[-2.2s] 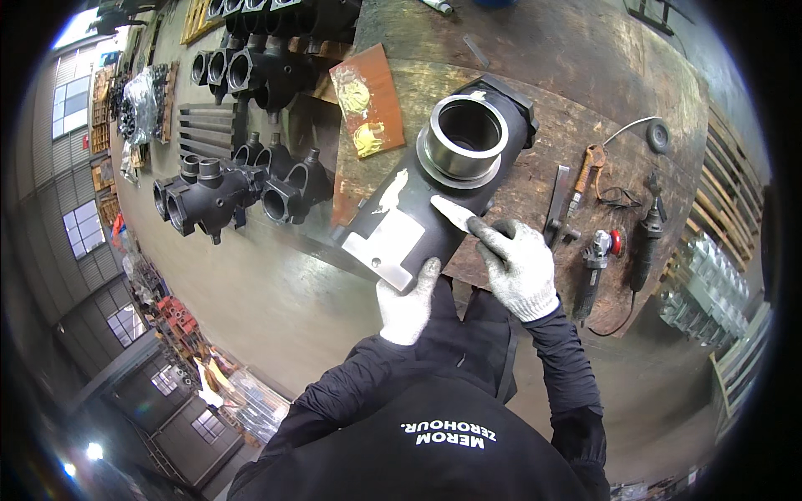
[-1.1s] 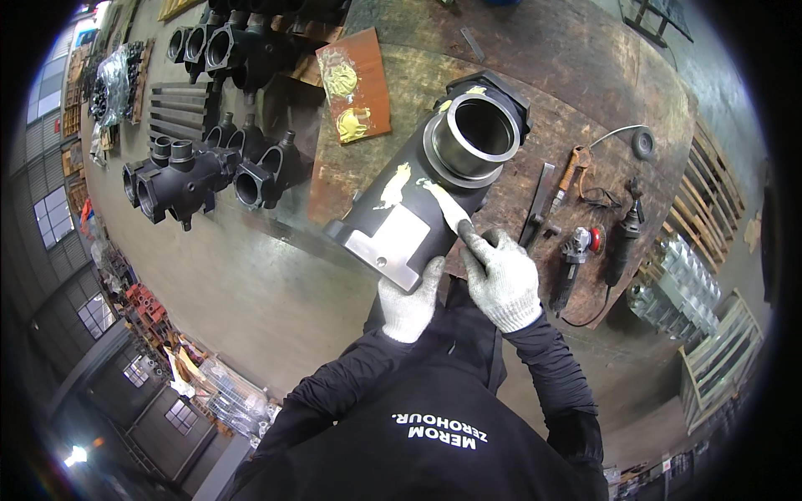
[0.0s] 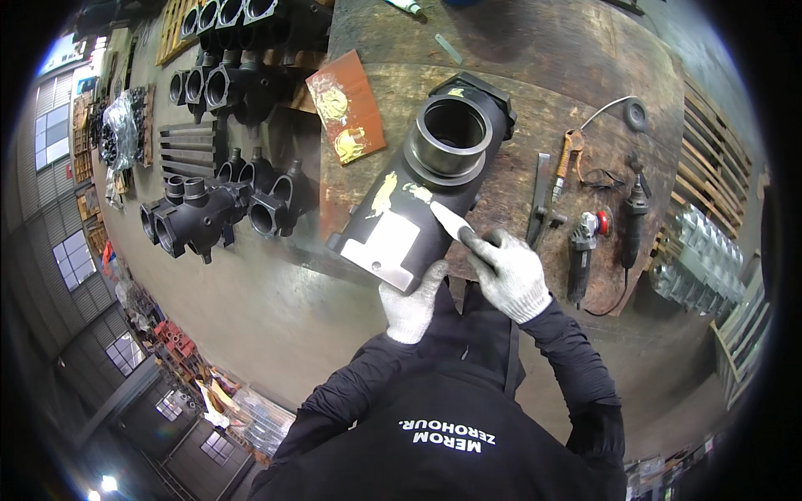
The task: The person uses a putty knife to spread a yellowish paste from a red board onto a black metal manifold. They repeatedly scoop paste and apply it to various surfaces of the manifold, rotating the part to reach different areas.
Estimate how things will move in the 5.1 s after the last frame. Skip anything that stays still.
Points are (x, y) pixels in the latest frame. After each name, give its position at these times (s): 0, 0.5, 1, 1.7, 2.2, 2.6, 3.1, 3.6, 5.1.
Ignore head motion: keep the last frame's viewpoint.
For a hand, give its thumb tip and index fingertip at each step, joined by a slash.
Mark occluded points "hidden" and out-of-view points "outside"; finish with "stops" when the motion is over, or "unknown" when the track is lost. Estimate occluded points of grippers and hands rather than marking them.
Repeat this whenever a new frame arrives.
black metal manifold: (422, 184) (436, 174) (416, 172) (370, 167) (390, 175) (400, 182) (405, 186) (406, 192) (433, 255)
putty knife: (461, 232) (525, 230) (530, 203) (514, 139) (481, 223) (492, 222) (507, 222) (472, 152) (563, 181)
left hand: (440, 266)/(418, 246) (423, 263)/(405, 248) (358, 245)/(347, 232) (266, 202)/(294, 191) (300, 225)/(327, 216) (323, 242)/(353, 236) (337, 248)/(366, 241) (350, 260)/(378, 251) (339, 283)/(372, 282)
right hand: (476, 257)/(467, 233) (520, 241)/(531, 233) (508, 213)/(509, 206) (492, 144)/(487, 141) (464, 222)/(464, 222) (475, 218)/(473, 218) (498, 222)/(504, 208) (471, 173)/(476, 152) (569, 179)/(563, 181)

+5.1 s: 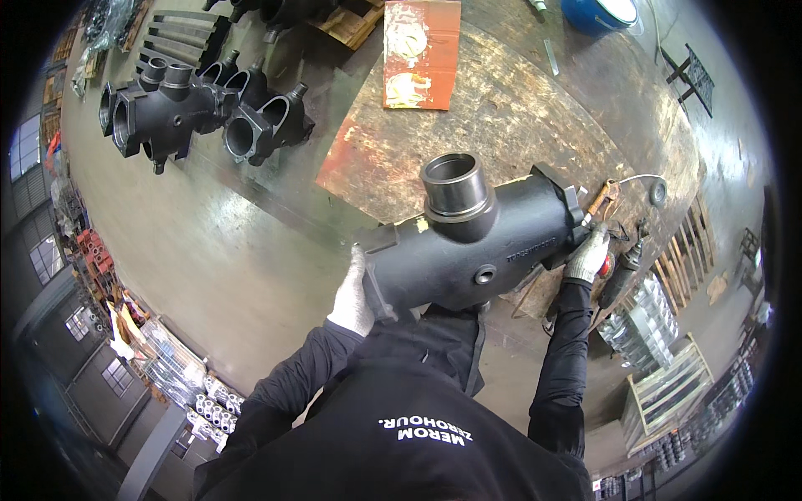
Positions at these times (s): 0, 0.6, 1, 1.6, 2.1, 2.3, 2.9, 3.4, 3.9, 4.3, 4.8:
black metal manifold: (470, 247) (459, 229) (469, 225) (455, 222) (474, 227) (487, 223) (468, 220) (466, 228) (466, 226) (462, 223) (468, 220)
putty knife: (594, 220) (561, 132) (531, 81) (437, 91) (541, 122) (578, 184) (562, 210) (544, 197) (543, 188) (540, 190) (553, 216)
left hand: (352, 247)/(380, 254) (367, 276)/(386, 279) (430, 306)/(426, 296) (432, 311)/(433, 300) (455, 310)/(447, 294) (452, 310)/(437, 276) (405, 318)/(399, 298) (392, 317)/(390, 300) (388, 314)/(386, 296) (379, 315)/(373, 296) (390, 299)/(381, 285)
right hand: (603, 222)/(592, 220) (557, 132)/(551, 145) (530, 88)/(540, 78) (447, 95)/(441, 90) (560, 117)/(537, 130) (589, 197)/(571, 183) (572, 228)/(565, 207) (546, 214)/(547, 196) (545, 206)/(546, 188) (545, 204)/(537, 190) (559, 227)/(549, 214)

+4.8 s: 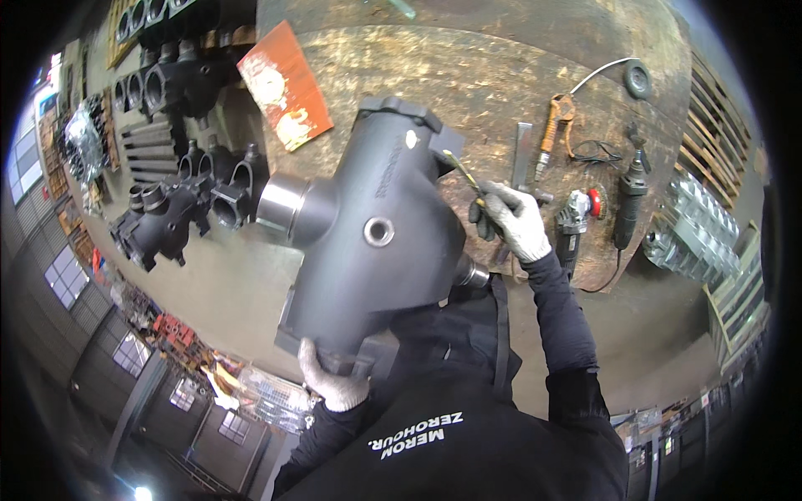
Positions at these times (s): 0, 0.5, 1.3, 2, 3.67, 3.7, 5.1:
black metal manifold: (373, 234) (362, 245) (356, 248) (364, 248) (374, 249) (374, 248) (371, 238)
putty knife: (474, 185) (387, 275) (391, 286) (425, 292) (405, 308) (403, 307) (394, 293)
left hand: (299, 339)/(309, 321) (305, 324)/(330, 299) (311, 321)/(330, 290) (296, 315)/(321, 292) (290, 322)/(305, 297) (291, 322)/(305, 297) (289, 314)/(308, 290)
right hand: (482, 198)/(471, 183) (411, 293)/(396, 267) (417, 307)/(400, 280) (441, 312)/(430, 289) (419, 324)/(409, 306) (417, 324)/(407, 306) (415, 314)/(404, 290)

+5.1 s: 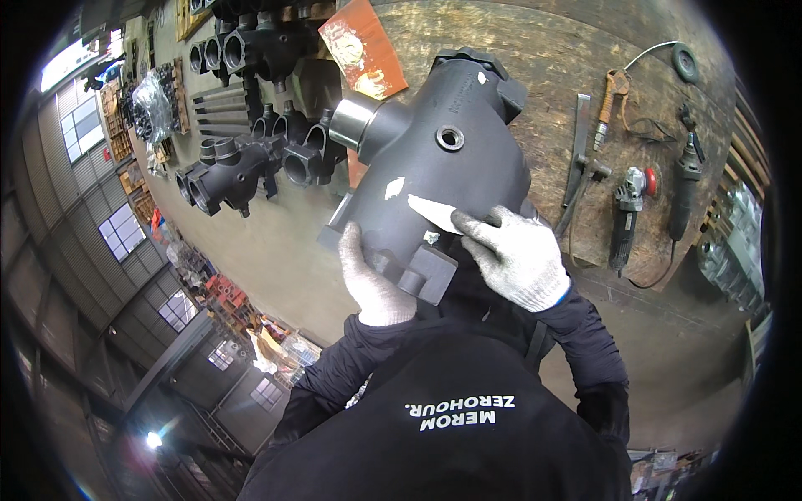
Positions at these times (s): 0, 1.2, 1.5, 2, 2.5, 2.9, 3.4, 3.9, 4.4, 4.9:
black metal manifold: (435, 169) (440, 166) (438, 163) (440, 162) (437, 164) (439, 160) (436, 160) (435, 161) (435, 163) (411, 156)
putty knife: (451, 219) (511, 211) (501, 223) (503, 220) (494, 238) (513, 215) (494, 220) (512, 200) (567, 216) (550, 226)
left hand: (347, 226)/(369, 215) (343, 224)/(361, 213) (340, 224)/(361, 214) (345, 222)/(364, 209) (341, 222)/(362, 213) (340, 220)/(361, 210) (338, 220)/(355, 213) (336, 224)/(357, 212) (314, 214)/(344, 203) (278, 202)/(310, 197)
right hand: (469, 244)/(461, 217) (516, 239)/(518, 211) (509, 249)/(507, 219) (509, 250)/(509, 217) (505, 235)/(487, 255) (513, 242)/(519, 213) (499, 249)/(498, 219) (515, 229)/(514, 197) (545, 223)/(557, 218) (527, 222)/(530, 219)

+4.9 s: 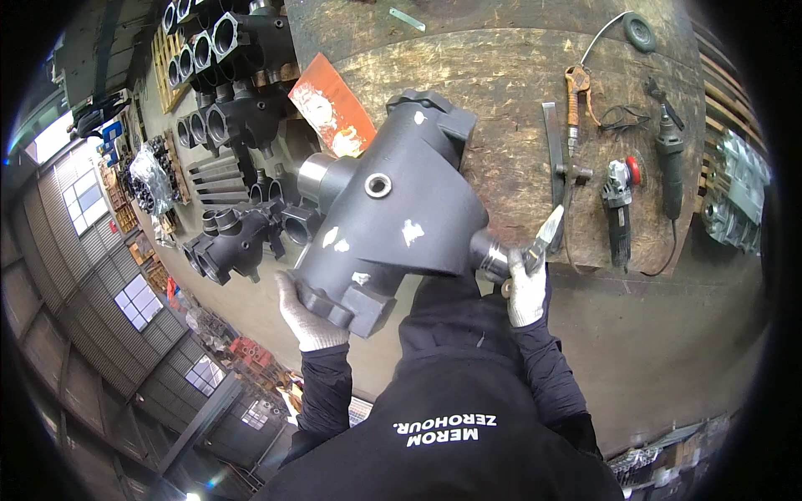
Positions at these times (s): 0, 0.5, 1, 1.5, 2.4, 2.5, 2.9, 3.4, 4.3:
black metal manifold: (388, 210) (385, 200) (381, 187) (428, 221) (404, 204) (401, 200) (402, 197) (401, 187) (399, 148)
putty knife: (539, 245) (537, 175) (507, 135) (538, 151) (529, 137) (518, 121) (522, 102) (580, 132) (595, 267)
left hand: (275, 274)/(305, 264) (269, 277)/(308, 254) (378, 281)/(364, 260) (359, 296)/(357, 267) (311, 256)/(329, 248) (309, 253)/(326, 245) (307, 249)/(324, 240) (304, 230)/(323, 217) (301, 167)/(295, 155)
right hand: (514, 247)/(518, 243) (504, 189)/(515, 188) (466, 171)/(466, 152) (509, 175)/(508, 166) (493, 138)/(531, 123) (481, 123)/(519, 109) (479, 106)/(509, 102) (534, 144)/(551, 146) (557, 269)/(568, 267)

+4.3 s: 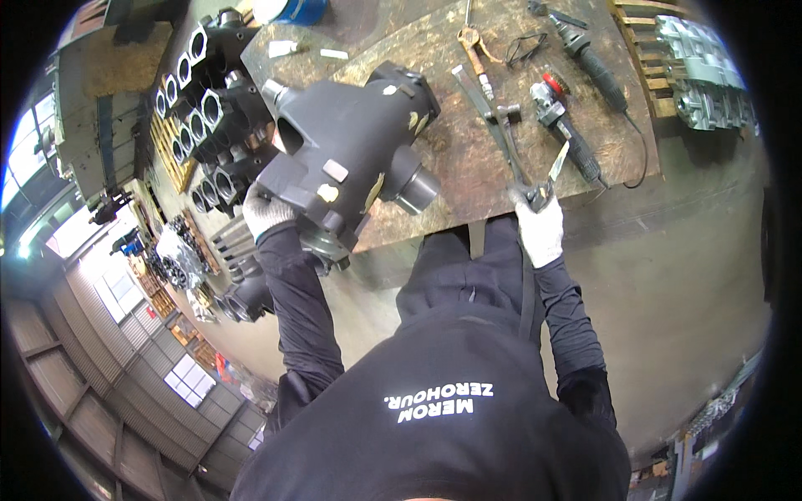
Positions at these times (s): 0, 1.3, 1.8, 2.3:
black metal manifold: (351, 148) (345, 130) (361, 91) (413, 60)
putty knife: (550, 179) (562, 169) (512, 202) (396, 174)
left hand: (280, 180)/(274, 173) (286, 124)/(280, 117) (323, 56)/(293, 53) (274, 247)/(286, 237)
right hand: (511, 194)/(526, 192) (523, 189)/(537, 190) (494, 227)/(514, 206) (398, 195)/(405, 177)

